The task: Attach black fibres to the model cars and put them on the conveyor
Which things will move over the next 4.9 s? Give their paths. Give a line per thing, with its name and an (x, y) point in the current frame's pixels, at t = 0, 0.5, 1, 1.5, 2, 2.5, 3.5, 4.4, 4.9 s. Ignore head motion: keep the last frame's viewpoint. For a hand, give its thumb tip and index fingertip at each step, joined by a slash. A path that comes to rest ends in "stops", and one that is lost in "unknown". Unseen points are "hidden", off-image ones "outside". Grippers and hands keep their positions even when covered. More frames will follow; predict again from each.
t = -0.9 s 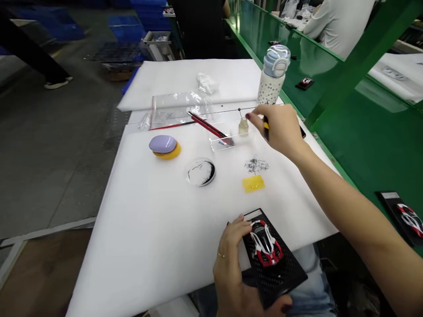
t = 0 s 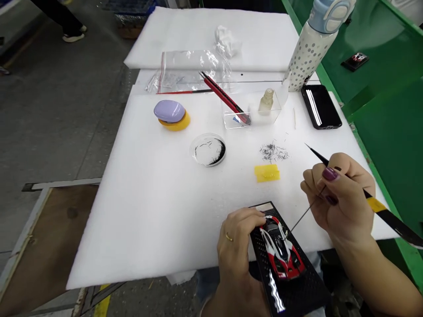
black tweezers with yellow band: (370, 200) (357, 198) outside (350, 101) (314, 125) (310, 127) (318, 135) (317, 161) (319, 160)
thin glue needle with ball head: (304, 214) (299, 208) (281, 136) (268, 83) stops
left hand: (279, 263)/(266, 225) (266, 235)/(266, 223) (261, 240)/(264, 225) (263, 241)/(265, 225) (260, 241)/(264, 226) (256, 241)/(264, 226) (261, 239)/(264, 225) stops
right hand: (316, 166)/(336, 193) (304, 167)/(328, 191) (379, 54)/(370, 101) (320, 50)/(296, 83) (281, 138)/(292, 140) (281, 146)/(294, 143) (282, 151)/(299, 153) (275, 169)/(292, 172) (278, 167)/(294, 170)

